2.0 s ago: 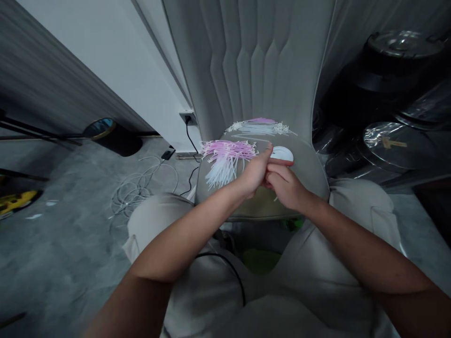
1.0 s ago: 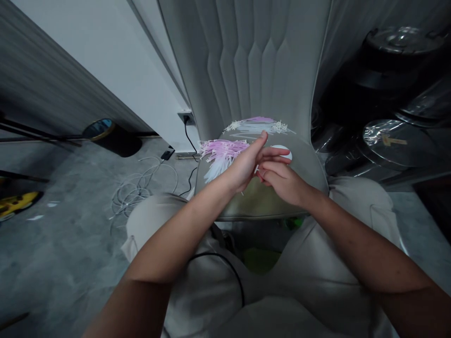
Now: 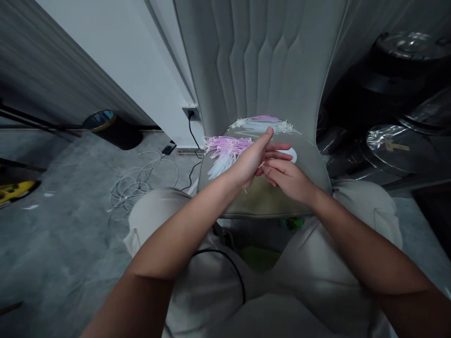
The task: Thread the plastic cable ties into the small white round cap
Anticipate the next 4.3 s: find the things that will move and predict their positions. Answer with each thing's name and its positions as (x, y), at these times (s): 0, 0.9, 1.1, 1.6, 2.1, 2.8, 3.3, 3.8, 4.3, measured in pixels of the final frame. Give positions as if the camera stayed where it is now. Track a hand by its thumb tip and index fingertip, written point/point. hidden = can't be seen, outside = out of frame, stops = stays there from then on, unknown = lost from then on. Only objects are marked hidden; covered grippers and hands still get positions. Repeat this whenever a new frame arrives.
white plastic cable tie: (264, 167) (272, 191) (274, 195) (280, 196) (278, 197) (276, 182) (274, 193) (277, 202) (280, 204)
left hand: (272, 125)/(291, 147) (270, 128)/(299, 153) (272, 130)/(300, 153) (271, 131)/(302, 154) (271, 132)/(300, 153) (262, 125)/(293, 146) (263, 129)/(299, 153) (266, 134)/(297, 152) (270, 139)/(294, 154)
right hand: (263, 168)/(260, 178) (261, 178)/(262, 187) (265, 175)/(266, 184) (267, 177)/(269, 186) (266, 178)/(268, 187) (265, 177)/(264, 188) (261, 181)/(262, 191) stops

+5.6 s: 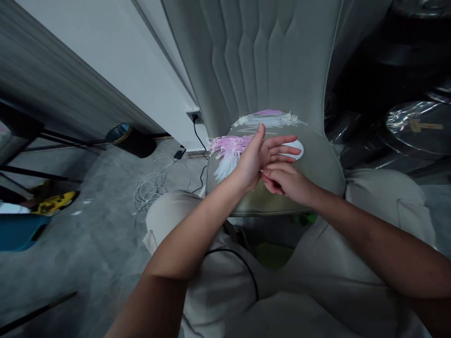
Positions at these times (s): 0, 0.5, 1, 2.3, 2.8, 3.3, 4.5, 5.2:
white plastic cable tie: (269, 177) (266, 172) (266, 175) hidden hidden (279, 199) (261, 170) (264, 172)
left hand: (259, 121)/(298, 140) (261, 121)/(296, 140) (264, 125)/(305, 145) (266, 129)/(304, 147) (266, 132)/(300, 147) (267, 132)/(297, 146) (252, 180)/(259, 170) (258, 172)/(262, 170)
right hand: (263, 174)/(273, 186) (264, 173)/(265, 186) (266, 179)/(271, 188) (262, 183)/(269, 192) (261, 184)/(267, 192) (260, 184)/(266, 191) (258, 175)/(262, 184) (260, 175)/(265, 184)

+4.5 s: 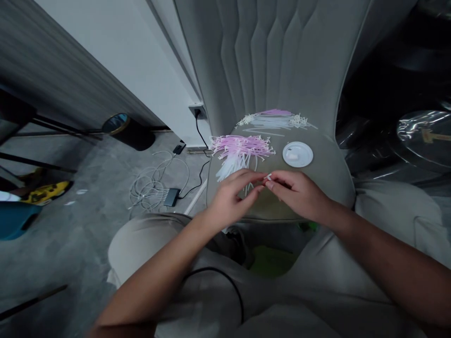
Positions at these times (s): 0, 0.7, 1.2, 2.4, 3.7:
white plastic cable tie: (271, 177) (273, 179) (274, 177) (258, 177) (247, 189)
left hand: (261, 189)/(269, 178) (267, 179)/(271, 177) (266, 165)/(268, 167) (258, 157)/(255, 159) (252, 166)/(252, 166)
right hand: (267, 183)/(271, 193) (268, 182)/(273, 192) (265, 184)/(267, 193) (260, 183)/(264, 187) (249, 204)/(255, 205)

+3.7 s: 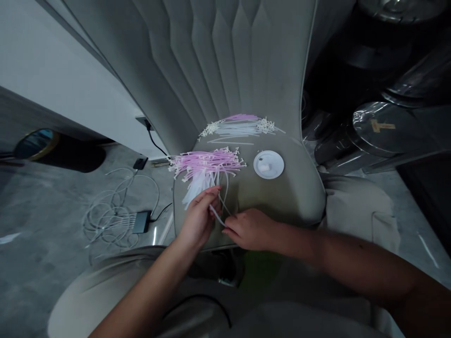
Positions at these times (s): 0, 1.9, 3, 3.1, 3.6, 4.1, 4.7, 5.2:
white plastic cable tie: (218, 217) hidden (232, 193) (238, 190) (257, 187) (285, 155) (233, 191) (242, 189)
left hand: (220, 192)/(221, 189) (256, 200)/(258, 193) (224, 201)/(233, 194) (234, 201)/(242, 197) (254, 194)/(255, 198) (257, 193)/(258, 181) (239, 184)/(246, 178) (243, 181)/(250, 184)

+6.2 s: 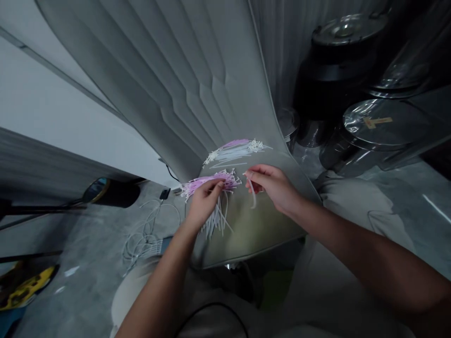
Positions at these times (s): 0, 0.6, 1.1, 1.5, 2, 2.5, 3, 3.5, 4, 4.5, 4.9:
white plastic cable tie: (252, 192) (282, 162) (280, 161) (281, 164) (282, 163) (271, 172) (251, 208) (244, 216) (246, 213) (251, 208) (250, 209)
pink plastic cable tie: hidden hidden hidden hidden (234, 142) (221, 163) (227, 202) (223, 206) (231, 208) stops
left hand: (223, 182)/(225, 181) (234, 145)/(232, 144) (235, 145)/(230, 146) (235, 147)/(230, 146) (231, 142)/(227, 141) (213, 148)/(212, 150) (213, 190)/(214, 191) (214, 197)/(215, 199) (230, 214)/(240, 201) (232, 212)/(240, 207) (235, 211)/(241, 209)
right hand: (245, 172)/(246, 176) (273, 138)/(273, 143) (272, 139)/(272, 145) (272, 140)/(273, 146) (272, 141)/(272, 147) (259, 156)/(259, 160) (235, 199)/(236, 201) (232, 210)/(234, 213) (232, 209)/(233, 212) (234, 203)/(236, 206) (233, 203)/(235, 205)

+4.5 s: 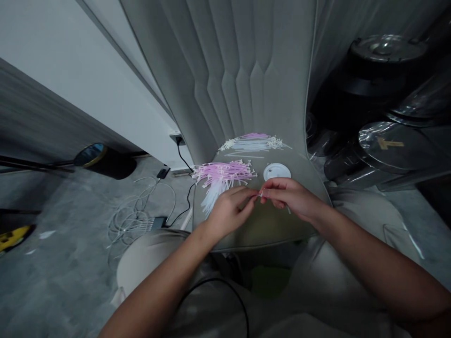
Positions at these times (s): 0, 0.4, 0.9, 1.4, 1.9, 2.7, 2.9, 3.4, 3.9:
white plastic cable tie: (278, 200) (278, 200) (290, 191) (300, 178) (282, 171) (281, 178) (280, 176) (289, 190) (277, 200)
pink plastic cable tie: (256, 196) (257, 196) (256, 194) (255, 186) (260, 187) (266, 194) (265, 193) (256, 183) (258, 188)
left hand: (255, 201)/(263, 197) (258, 201)/(264, 200) (254, 199)/(263, 194) (256, 188)/(256, 190) (262, 189)/(263, 189) (267, 197)/(269, 195) (267, 197)/(269, 195) (255, 182)/(261, 184) (268, 195)/(265, 189)
right hand: (262, 192)/(261, 196) (262, 192)/(261, 195) (275, 176)/(273, 181) (291, 168)/(292, 172) (279, 172)/(279, 172) (273, 178)/(274, 179) (274, 176)/(275, 176) (276, 174)/(278, 175) (268, 186)/(270, 187)

